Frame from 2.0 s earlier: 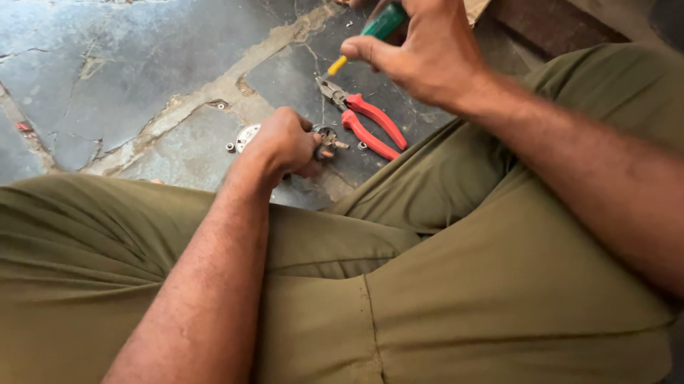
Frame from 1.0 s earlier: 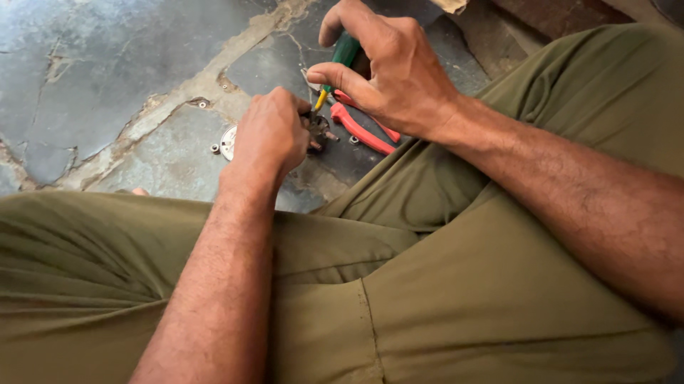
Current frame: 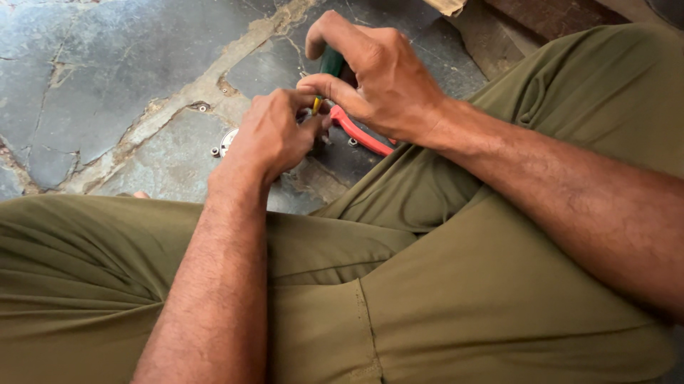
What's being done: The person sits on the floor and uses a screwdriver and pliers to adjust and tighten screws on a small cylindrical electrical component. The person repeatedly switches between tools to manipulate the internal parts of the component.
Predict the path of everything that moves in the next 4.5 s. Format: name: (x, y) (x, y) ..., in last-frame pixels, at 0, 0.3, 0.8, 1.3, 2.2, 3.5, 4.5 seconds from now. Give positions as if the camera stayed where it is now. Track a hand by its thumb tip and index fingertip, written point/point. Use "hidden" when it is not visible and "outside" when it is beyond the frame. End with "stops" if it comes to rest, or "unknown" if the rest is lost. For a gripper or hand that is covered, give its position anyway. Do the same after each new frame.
green-handled screwdriver with yellow shaft: (325, 82) (322, 79) (324, 76) (318, 81) (294, 70) (298, 77) (289, 70)
red-handled pliers: (348, 117) (348, 117) (348, 117) (348, 117) (352, 105) (344, 39) (361, 14)
left hand: (320, 122)/(315, 105) (301, 128)/(313, 114) (303, 134)/(308, 104) (315, 110)/(315, 108) (308, 107)/(304, 108) (313, 111)/(306, 112) (310, 112)/(306, 109)
right hand: (302, 85)/(320, 50) (299, 85)/(315, 47) (309, 73)/(326, 46) (297, 81)/(311, 48) (354, 127)/(374, 115) (363, 93)/(337, 23) (353, 75)/outside

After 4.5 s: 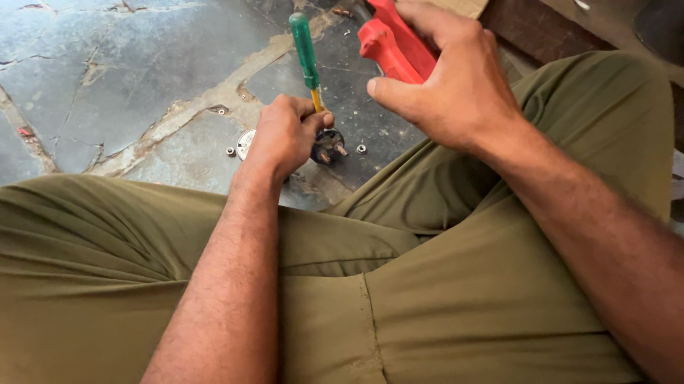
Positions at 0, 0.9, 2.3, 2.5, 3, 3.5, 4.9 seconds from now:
green-handled screwdriver with yellow shaft: (310, 77) (317, 80) (323, 86) (322, 85) (325, 86) (317, 78) (320, 89)
red-handled pliers: (385, 30) (363, 24) (366, 51) (362, 54) (377, 40) (391, 28) (360, 56)
right hand: (375, 85)/outside (370, 87)/(371, 30) (376, 102)/(378, 28) (374, 111)/(375, 34) (380, 83)/(386, 9) (390, 93)/(410, 23) (372, 106)/(379, 27)

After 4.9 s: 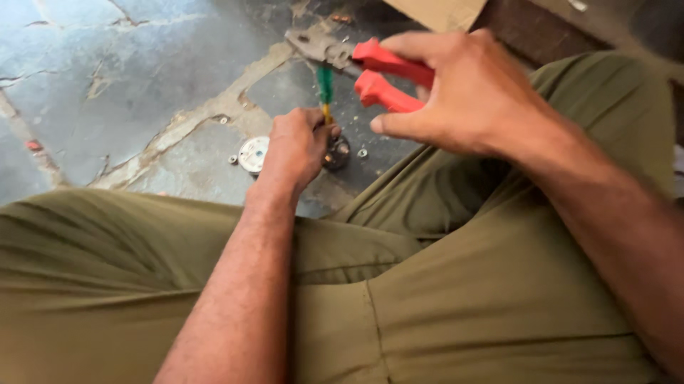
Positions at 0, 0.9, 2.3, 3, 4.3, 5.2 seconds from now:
green-handled screwdriver with yellow shaft: (326, 99) (319, 89) (346, 92) (365, 98) (396, 45) (394, 44)
red-handled pliers: (369, 70) (398, 56) (381, 37) (356, 127) stops
round black cap with two copper studs: (335, 153) (338, 150) (338, 150) (333, 151) (333, 157) (323, 110)
left hand: (335, 125)/(330, 124) (334, 121)/(325, 121) (345, 128)/(340, 125) (345, 134)/(346, 127) (350, 149)/(328, 144) (339, 88)/(316, 118)
right hand: (379, 118)/(386, 42) (384, 113)/(404, 49) (388, 99)/(413, 38) (356, 133)/(350, 62) (362, 32)/(371, 62) (365, 29)/(371, 60)

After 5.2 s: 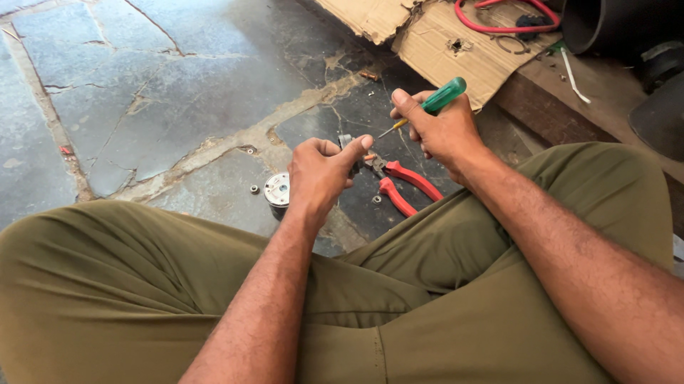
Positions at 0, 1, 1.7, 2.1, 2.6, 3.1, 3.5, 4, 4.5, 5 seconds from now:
green-handled screwdriver with yellow shaft: (421, 109) (420, 112) (408, 115) (368, 145) (343, 168) (347, 160) (366, 142) (365, 150) (350, 161) (388, 125)
round black cap with two copper studs: (349, 156) (343, 148) (296, 133) (287, 131) (289, 128) (301, 132) (305, 134) (306, 144) (295, 140) (321, 123)
left hand: (368, 139)/(341, 162) (360, 135)/(333, 142) (277, 113)/(301, 112) (245, 114)/(280, 113) (246, 119)/(293, 116) (267, 107)/(297, 114) (283, 103)/(296, 114) (284, 110)/(300, 121) (275, 118)/(293, 123) (336, 139)/(308, 91)
right hand: (397, 93)/(398, 118) (394, 98)/(396, 121) (390, 102)/(379, 108) (366, 142)/(342, 122) (331, 183)/(320, 148) (337, 171)/(328, 142) (381, 123)/(351, 133) (357, 158)/(354, 141) (345, 176)/(334, 151) (382, 124)/(382, 110)

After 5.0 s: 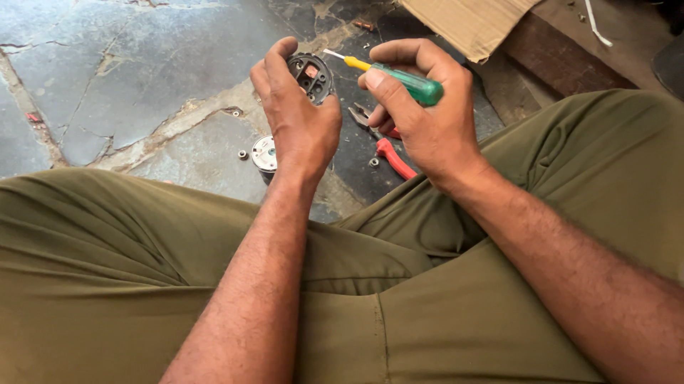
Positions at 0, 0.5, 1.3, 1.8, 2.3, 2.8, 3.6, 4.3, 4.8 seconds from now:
green-handled screwdriver with yellow shaft: (382, 75) (380, 75) (348, 111) (344, 117) (350, 109) (345, 114) (370, 119) stops
round black cap with two copper studs: (308, 79) (303, 80) (281, 86) (285, 87) (279, 87) (283, 86) (304, 97) (313, 107) (308, 93)
left hand: (326, 97)/(290, 41) (304, 50)/(296, 64) (238, 52)/(284, 62) (252, 54)/(283, 65) (240, 60)/(275, 62) (246, 57)/(287, 63) (281, 59)/(311, 81) (291, 69)/(334, 87) (286, 59)/(323, 70)
right hand: (375, 74)/(375, 58) (371, 76)/(365, 57) (331, 127)/(325, 98) (331, 130)/(326, 104) (337, 116)/(336, 89) (331, 120)/(337, 86) (365, 112)/(342, 111) (370, 124)/(347, 111) (374, 114)/(359, 123)

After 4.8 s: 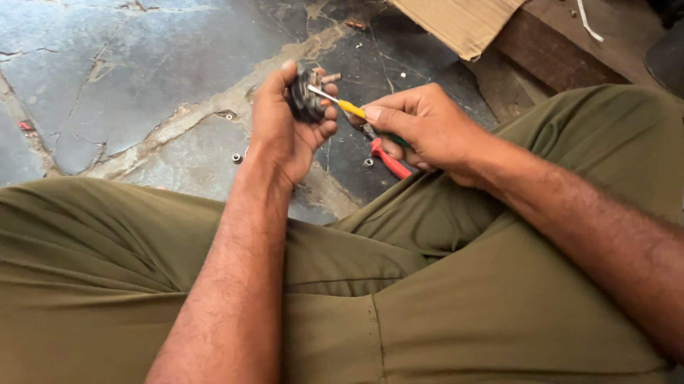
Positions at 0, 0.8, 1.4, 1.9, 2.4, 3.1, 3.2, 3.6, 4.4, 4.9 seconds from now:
green-handled screwdriver with yellow shaft: (372, 119) (357, 112) (340, 98) (329, 100) (296, 123) (319, 101) (316, 109) (326, 108) stops
round black cap with two copper studs: (307, 95) (290, 95) (281, 92) (283, 101) (262, 110) (286, 95) (284, 97) (271, 95) (274, 94) (278, 95)
left hand: (285, 61)/(321, 71) (261, 55)/(297, 73) (262, 49)/(284, 62) (261, 62)/(288, 77) (229, 80)/(254, 88) (255, 53)/(285, 70) (250, 57)/(284, 74) (224, 57)/(275, 65) (224, 56)/(277, 66) (224, 54)/(284, 68)
right hand: (373, 113)/(358, 123) (362, 126)/(346, 95) (345, 110)/(318, 86) (323, 103)/(317, 108) (283, 134)/(286, 122) (308, 112)/(299, 90) (304, 113)/(290, 84) (321, 122)/(306, 87) (317, 120)/(303, 90) (326, 123)/(313, 98)

